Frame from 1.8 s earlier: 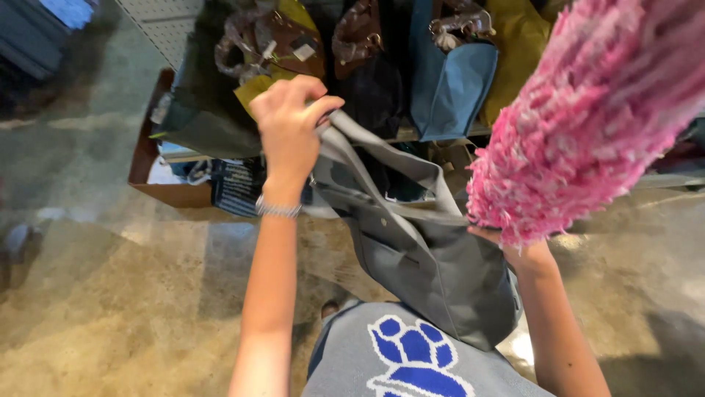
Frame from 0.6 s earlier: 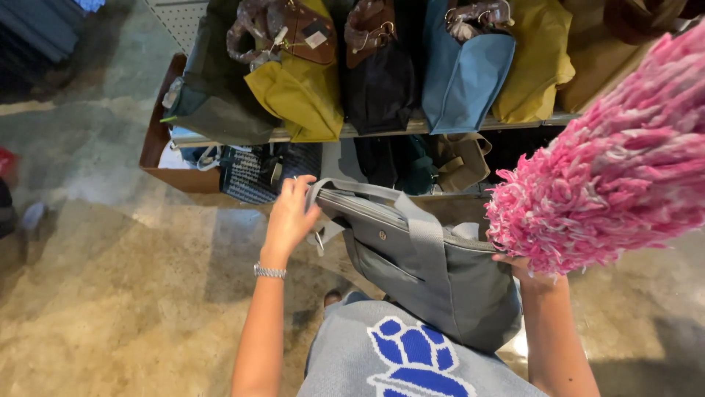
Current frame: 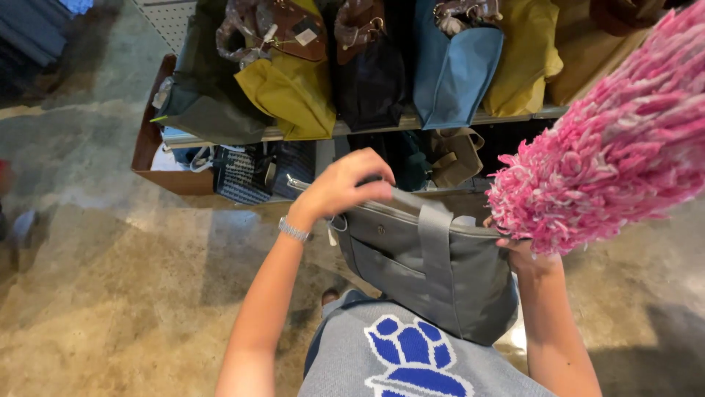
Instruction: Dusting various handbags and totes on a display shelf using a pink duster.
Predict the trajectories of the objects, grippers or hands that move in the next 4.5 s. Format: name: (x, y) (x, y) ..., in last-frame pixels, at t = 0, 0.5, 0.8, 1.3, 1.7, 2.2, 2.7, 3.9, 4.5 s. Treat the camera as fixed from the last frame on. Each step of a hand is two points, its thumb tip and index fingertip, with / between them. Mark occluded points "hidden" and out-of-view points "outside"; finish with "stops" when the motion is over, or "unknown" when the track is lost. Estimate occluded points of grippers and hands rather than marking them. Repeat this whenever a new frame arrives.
pink fluffy duster: (600, 154) (611, 86) (561, 95) (439, 154) (357, 181) (455, 145) (438, 152) (449, 157) (382, 128)
gray tote bag: (424, 259) (435, 232) (397, 189) (365, 164) (379, 144) (371, 189) (369, 197) (365, 171) (387, 219)
left hand: (387, 188)/(383, 175) (395, 222)/(386, 219) (369, 182)/(361, 192) (339, 166)/(346, 171) (325, 175)/(328, 169) (340, 192)/(346, 192) (343, 202)/(348, 206) (344, 171)/(352, 165) (345, 169)/(372, 171)
right hand: (493, 246)/(508, 199) (503, 158)/(533, 123) (524, 176)/(537, 155) (455, 242)/(454, 246) (435, 258)/(437, 259) (463, 222)/(458, 233) (451, 214)/(449, 227) (455, 245)/(454, 242) (442, 224)/(449, 224)

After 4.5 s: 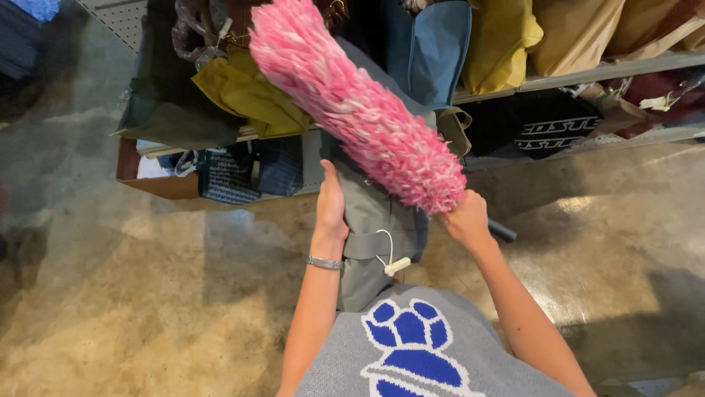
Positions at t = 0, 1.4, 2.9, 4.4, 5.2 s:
pink fluffy duster: (363, 116) (443, 145) (331, 138) (360, 145) (450, 78)
gray tote bag: (374, 210) (351, 148) (388, 131) (369, 219) (377, 195)
left hand: (326, 163)/(355, 162) (316, 144)/(338, 138) (304, 149)/(332, 142) (362, 148)/(359, 147) (386, 188)/(382, 179)
right hand: (432, 210)/(439, 209) (448, 251)/(446, 248) (405, 277)/(401, 257) (448, 218)/(450, 208) (466, 170)/(466, 157)

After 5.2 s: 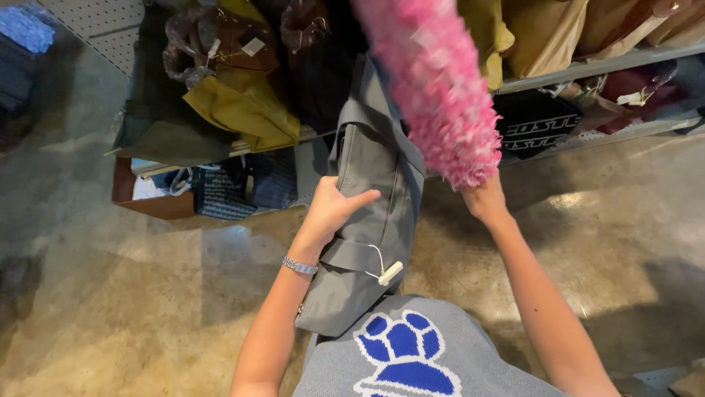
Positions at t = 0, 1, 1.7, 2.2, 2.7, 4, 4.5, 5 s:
pink fluffy duster: (435, 88) (434, 181) (436, 182) (433, 218) (420, 203) (382, 208) (333, 179) (317, 172)
gray tote bag: (369, 204) (350, 181) (328, 157) (315, 151) (342, 161) (319, 243) (324, 246) (327, 248)
left hand: (378, 197)/(374, 188) (325, 145)/(332, 150) (281, 116)/(308, 115) (264, 112)/(294, 111) (297, 127)/(330, 127) (318, 275)/(318, 280) unknown
right hand: (456, 175)/(457, 163) (443, 263)/(440, 261) (436, 293)/(433, 278) (448, 282)/(445, 274) (432, 241)/(438, 248) (422, 269)/(422, 261) (368, 216)/(367, 204) (349, 213)/(347, 201)

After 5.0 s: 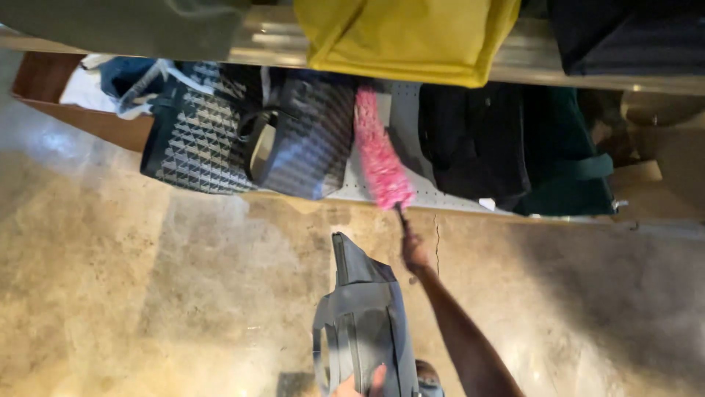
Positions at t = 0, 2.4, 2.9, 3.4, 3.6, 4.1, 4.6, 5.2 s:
pink fluffy duster: (380, 154) hidden hidden outside outside outside hidden hidden
gray tote bag: (363, 325) (456, 167) stops
black nylon tote bag: (471, 138) (460, 186) (480, 223) (447, 363) outside hidden hidden hidden
left hand: (382, 371)/(374, 362) (430, 144)/(415, 155) (414, 201)/(409, 195) (381, 321)/(366, 302) (411, 377)/(404, 366) unknown

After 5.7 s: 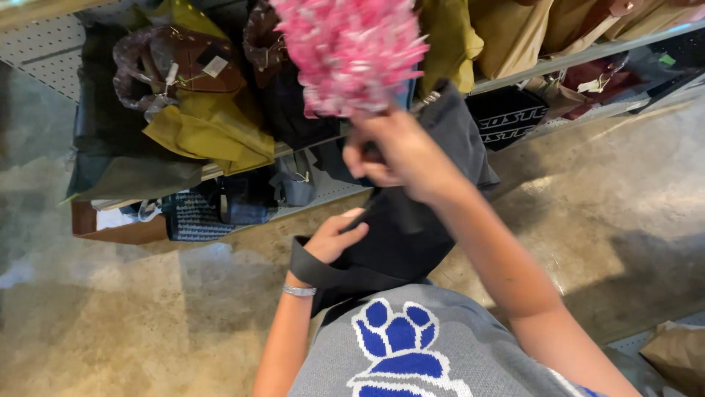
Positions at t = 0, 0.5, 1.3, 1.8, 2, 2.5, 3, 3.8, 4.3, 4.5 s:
pink fluffy duster: (352, 55) (496, 110) (313, 155) (399, 130) (325, 227) (332, 226) (384, 148) (469, 99) (461, 101) (456, 106)
black nylon tote bag: (413, 221) (370, 174) (356, 234) (338, 207) (347, 186) (355, 174) (330, 205) (360, 192) (358, 205) (359, 207)
left hand: (369, 230)/(377, 220) (328, 194)/(339, 194) (320, 231)/(328, 225) (308, 233)/(320, 224) (301, 227)/(313, 220) (308, 202)/(322, 194) (288, 211)/(304, 202) (263, 223)/(294, 202) (309, 303)/(316, 268) (333, 361)/(325, 323)
right hand: (358, 110)/(355, 142) (472, 208)/(471, 195) (423, 220)/(417, 227) (433, 215)/(430, 215) (424, 262)/(429, 260) (439, 258)/(447, 262) (452, 236)/(440, 228) (439, 202)/(440, 206) (441, 201)/(442, 190) (445, 200)/(445, 180)

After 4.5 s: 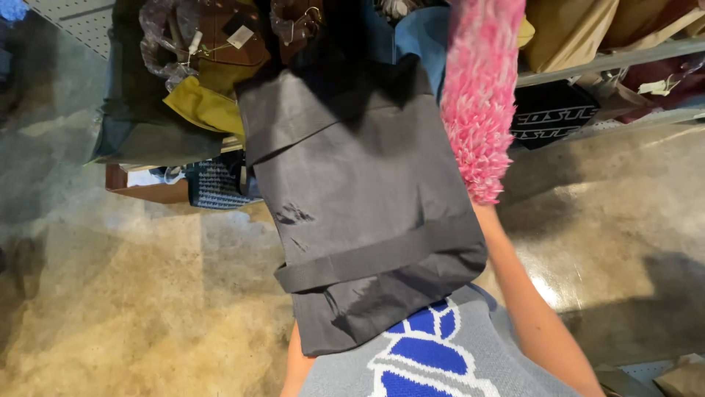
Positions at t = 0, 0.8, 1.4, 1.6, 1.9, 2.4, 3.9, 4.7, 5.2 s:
pink fluffy duster: (479, 99) (328, 300) (368, 186) (423, 160) (366, 242) (396, 155) (477, 94) (460, 104) (361, 283)
black nylon tote bag: (358, 198) (350, 159) (346, 249) hidden hidden hidden hidden hidden hidden
left hand: (311, 350)/(309, 310) (347, 288)/(335, 263) (338, 295)/(330, 265) unknown
right hand: (454, 199)/(458, 178) (450, 308)/(463, 311) (479, 287)/(475, 288) (500, 245)/(504, 245) (490, 286)/(493, 281) (474, 243)/(482, 245) (532, 188)/(534, 183) (538, 195)/(544, 196) (483, 301)/(488, 297)

